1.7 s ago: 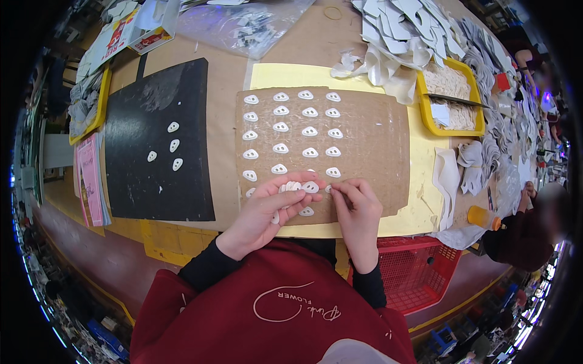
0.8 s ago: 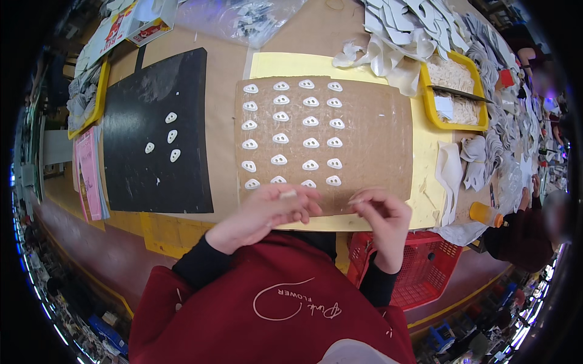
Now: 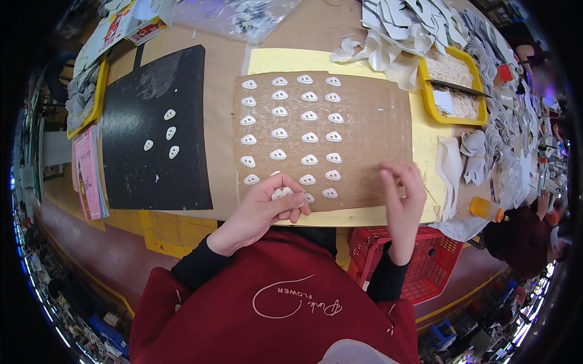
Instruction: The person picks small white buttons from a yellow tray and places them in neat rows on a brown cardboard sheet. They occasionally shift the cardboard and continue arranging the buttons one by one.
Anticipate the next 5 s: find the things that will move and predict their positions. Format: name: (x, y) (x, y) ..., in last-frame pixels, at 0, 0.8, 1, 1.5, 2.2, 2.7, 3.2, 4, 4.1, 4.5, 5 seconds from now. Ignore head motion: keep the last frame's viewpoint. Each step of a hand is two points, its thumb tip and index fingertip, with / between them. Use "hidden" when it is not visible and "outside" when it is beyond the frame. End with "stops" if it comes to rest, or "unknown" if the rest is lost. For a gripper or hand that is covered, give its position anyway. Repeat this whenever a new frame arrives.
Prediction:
handful of white buttons: (282, 193) (294, 185) (305, 187) (304, 169) (304, 169) (302, 170) (304, 174) (300, 181) (300, 180) (300, 191) (294, 176)
white two-hole button: hidden (316, 191) (326, 197) (353, 101) stops
white two-hole button: hidden hidden hidden hidden (320, 163) (323, 161) (358, 118) (354, 115) stops
white two-hole button: hidden hidden hidden hidden hidden hidden (317, 169) (318, 173) (319, 173) (330, 170) (326, 175)
left hand: (297, 195)/(302, 192) (309, 186)/(315, 182) (319, 186)/(330, 187) (301, 165)/(317, 163) (311, 165)/(317, 176) (315, 167)/(324, 172) (311, 170)/(327, 167) (316, 175)/(317, 170) (317, 175)/(318, 170) (315, 178)/(328, 172) (315, 174)/(317, 174)
right hand: (383, 175)/(386, 163) (368, 198)/(370, 179) (337, 204)/(334, 193) (362, 102)/(363, 103) (364, 101)/(369, 101) (331, 165)/(331, 155) (365, 119)/(362, 115) (332, 178)/(325, 167) (332, 178)/(325, 168) (335, 175)/(330, 166) (328, 184)/(330, 176)

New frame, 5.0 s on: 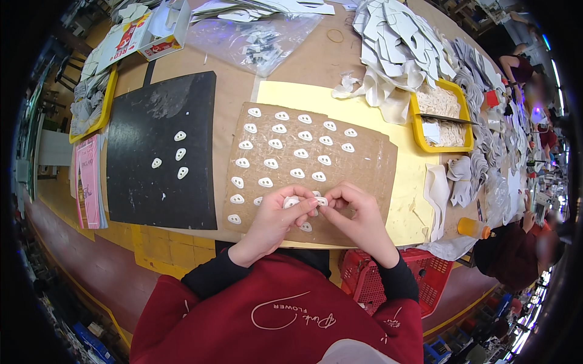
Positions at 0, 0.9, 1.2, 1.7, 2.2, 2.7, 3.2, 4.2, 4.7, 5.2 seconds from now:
handful of white buttons: (292, 202) (301, 211) (303, 204) (302, 233) (299, 233) (304, 224) (306, 212) (298, 212) (294, 212) (286, 211)
white two-hole button: (322, 201) (344, 164) stops
white two-hole button: hidden hidden (317, 202) (324, 224) (342, 181) stops
white two-hole button: hidden hidden hidden hidden hidden (313, 219) (319, 209) (335, 198) stops
white two-hole button: hidden hidden hidden hidden hidden hidden hidden (307, 213) (319, 214) (336, 210)
left hand: (312, 201)/(313, 200) (312, 203)/(323, 200) (314, 205)/(319, 211) (321, 225)/(327, 237) (315, 226)/(329, 210) (313, 205)/(328, 205) (317, 208)/(328, 204) (305, 207)/(316, 200) (310, 210)/(320, 204) (290, 195)/(301, 178)
right hand: (323, 210)/(325, 202) (350, 166)/(355, 161) (350, 173)/(359, 169) (329, 221)/(321, 215) (350, 182)/(352, 179) (344, 179)/(348, 175) (343, 186)/(349, 181) (342, 199)/(348, 197) (333, 213)/(334, 205) (344, 212)/(346, 210)

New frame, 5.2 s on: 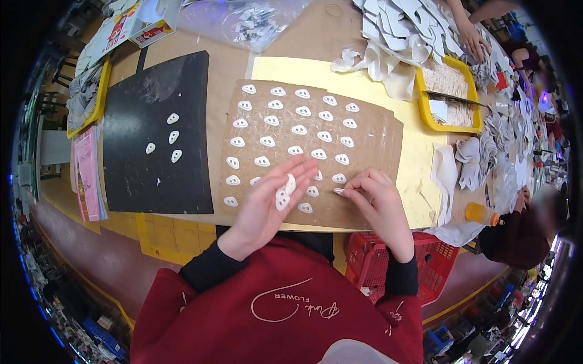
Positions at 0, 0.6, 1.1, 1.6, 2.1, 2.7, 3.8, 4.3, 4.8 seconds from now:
handful of white buttons: (285, 192) (300, 192) (302, 199) (260, 176) (278, 189) (310, 205) (305, 198) (302, 200) (310, 196)
white two-hole button: hidden (316, 190) (326, 194) (329, 213) (327, 214) hidden (330, 213) stops
white two-hole button: hidden hidden hidden (271, 163) (289, 179) (333, 204) (370, 113) stops
left hand: (289, 175)/(301, 157) (307, 187)/(318, 180) (322, 201)/(324, 199) (253, 161)/(276, 154) (284, 178)/(296, 167) (331, 208)/(331, 206) (317, 188)/(331, 179) (312, 187)/(327, 178) (323, 188)/(329, 170)
right hand: (347, 194)/(350, 191) (342, 194)/(349, 190) (331, 199)/(331, 192) (333, 212)/(336, 209) (333, 213)/(338, 209) (335, 209)/(330, 199) (374, 114)/(373, 113) (376, 109)/(378, 102) (333, 192)/(330, 178)

